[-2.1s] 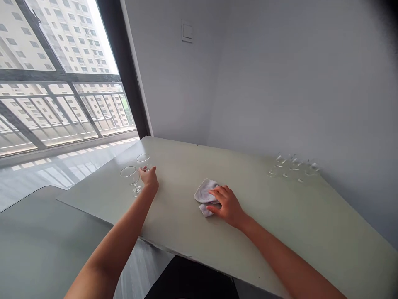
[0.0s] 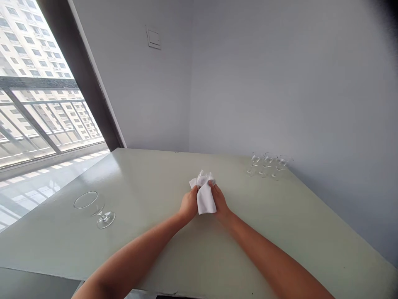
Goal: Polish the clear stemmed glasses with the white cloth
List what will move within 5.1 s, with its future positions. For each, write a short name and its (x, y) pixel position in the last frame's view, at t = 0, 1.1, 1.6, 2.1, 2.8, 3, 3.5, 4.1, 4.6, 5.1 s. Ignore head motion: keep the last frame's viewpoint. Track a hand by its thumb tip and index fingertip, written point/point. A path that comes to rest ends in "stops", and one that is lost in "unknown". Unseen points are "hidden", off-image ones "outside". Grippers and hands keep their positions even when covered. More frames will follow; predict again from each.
white cloth: (205, 194) (201, 202) (189, 196) (203, 202) (204, 201) (204, 214) (209, 207) (221, 217) (218, 212) (212, 216)
clear stemmed glass: (200, 183) (189, 179) (186, 178) (180, 176) (187, 182) (193, 186) (198, 189) (201, 200) (202, 189) (198, 192)
left hand: (202, 194)/(202, 197) (197, 184)/(196, 183) (192, 183)/(189, 187) (190, 179)/(187, 175) (184, 184)/(191, 176) (186, 185)/(193, 177) (193, 193)/(199, 187) (198, 198)/(193, 208) (199, 192)/(195, 193) (194, 197)/(193, 193)
right hand: (210, 182)/(204, 182) (201, 192)/(198, 193) (197, 204)/(191, 200) (204, 187)/(202, 191) (203, 188)/(207, 196) (206, 187)/(205, 192) (208, 201)/(208, 201) (217, 208)/(212, 205) (213, 201)/(207, 196) (208, 206)/(202, 201)

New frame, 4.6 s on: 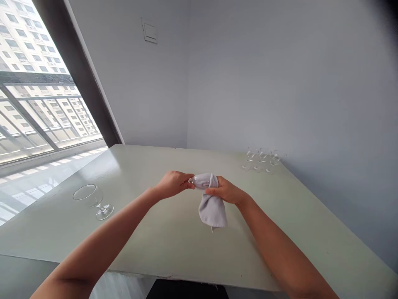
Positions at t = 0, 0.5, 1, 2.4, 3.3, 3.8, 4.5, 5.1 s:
white cloth: (211, 202) (205, 206) (201, 204) (201, 182) (202, 209) (202, 209) (202, 209) (193, 201)
clear stemmed glass: (197, 181) (192, 184) (192, 179) (194, 175) (198, 173) (237, 158) stops
left hand: (194, 184)/(190, 186) (189, 188)/(188, 185) (189, 184)/(190, 177) (193, 182)/(194, 181) (196, 184)/(192, 177) (199, 193)/(198, 186) (196, 190)/(196, 185) (104, 215)/(89, 212)
right hand: (206, 192)/(201, 188) (201, 196)/(196, 192) (201, 187)/(199, 189) (204, 175)/(199, 180) (201, 178)/(201, 181) (233, 165)/(232, 168) (226, 173)/(225, 175) (193, 211)/(193, 212)

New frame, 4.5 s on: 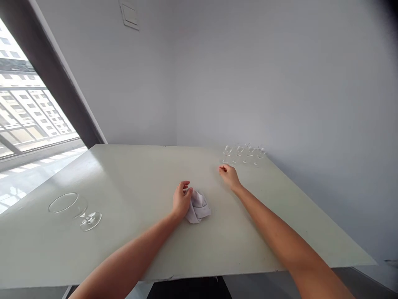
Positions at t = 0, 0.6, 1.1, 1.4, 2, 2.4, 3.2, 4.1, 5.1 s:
white cloth: (198, 208) (188, 200) (193, 198) (203, 180) (203, 181) (206, 180) (201, 187) (216, 164) (195, 176)
clear stemmed glass: (75, 212) (75, 212) (89, 203) (140, 169) (182, 161) (177, 161) (179, 158) (188, 164) (189, 178)
left hand: (190, 188)/(190, 184) (90, 228)/(70, 228) (104, 201)/(101, 199) (149, 175)/(148, 176) (192, 170)/(186, 172) (191, 170)/(187, 170) (192, 174)/(185, 175) (188, 171)/(186, 172) (185, 184)/(182, 186)
right hand: (219, 169)/(218, 171) (188, 210)/(189, 211) (201, 182)/(199, 182) (208, 160)/(206, 158) (204, 170)/(200, 158) (211, 172)/(207, 164) (224, 188)/(229, 188) (216, 157)/(216, 159) (198, 187)/(194, 186)

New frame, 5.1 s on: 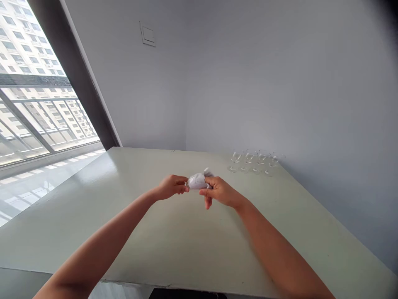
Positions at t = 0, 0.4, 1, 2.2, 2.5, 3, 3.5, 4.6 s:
white cloth: (199, 180) (200, 190) (201, 191) (209, 176) (211, 172) (197, 187) (202, 196) (203, 199)
clear stemmed glass: (193, 183) (196, 176) (197, 177) (185, 209) (189, 204) (196, 174) (195, 169) (204, 170)
left hand: (189, 188)/(187, 190) (191, 182)/(188, 180) (192, 182)/(192, 179) (178, 205)/(179, 219) (182, 199)/(185, 214) (191, 177)/(195, 186) (194, 175)/(189, 167) (199, 174)/(204, 172)
right hand: (201, 192)/(197, 191) (204, 180)/(198, 179) (204, 182)/(201, 180) unknown

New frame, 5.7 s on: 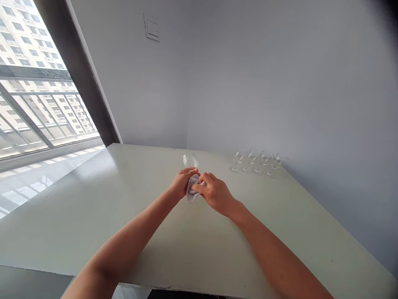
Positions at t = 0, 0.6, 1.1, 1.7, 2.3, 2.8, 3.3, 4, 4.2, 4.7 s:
white cloth: (194, 188) (199, 199) (199, 204) (199, 226) (199, 226) (199, 226) (199, 226) (232, 203) (288, 204) (286, 257)
clear stemmed glass: (191, 167) (185, 161) (180, 164) (193, 170) (226, 161) stops
left hand: (198, 169)/(198, 172) (195, 165)/(188, 161) (191, 165)/(181, 162) (202, 176)/(195, 169) (199, 184)/(197, 177) (199, 185)/(199, 179) (198, 185)/(200, 183) (184, 177)/(184, 172) stops
right hand: (200, 190)/(192, 191) (210, 171)/(203, 175) (199, 180)/(196, 182) (200, 182)/(201, 182) (223, 168)/(221, 168) (223, 166)/(222, 167) (229, 181)/(227, 182) (226, 201)/(223, 190) (278, 200)/(277, 193) (278, 253)/(275, 230)

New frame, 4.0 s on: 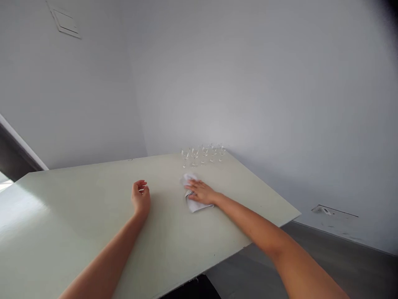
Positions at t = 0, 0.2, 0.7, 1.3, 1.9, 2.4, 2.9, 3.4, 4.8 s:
white cloth: (196, 195) (234, 181) (240, 219) (161, 185) (144, 171) outside outside (126, 243) (172, 211)
left hand: (146, 188)/(144, 183) (148, 188)/(146, 182) (147, 188)/(147, 183) (155, 188)/(154, 180) (151, 173)/(148, 170) (14, 217)/outside (22, 250)/(9, 246) (125, 280)/(134, 250) (142, 232)/(136, 212)
right hand: (191, 196)/(187, 186) (228, 180)/(227, 174) (234, 219)/(230, 203) (159, 186)/(159, 175) (189, 194)/(188, 193) (189, 194)/(189, 194) (188, 194)/(188, 195) (190, 194)/(189, 195) (172, 229)/(164, 211)

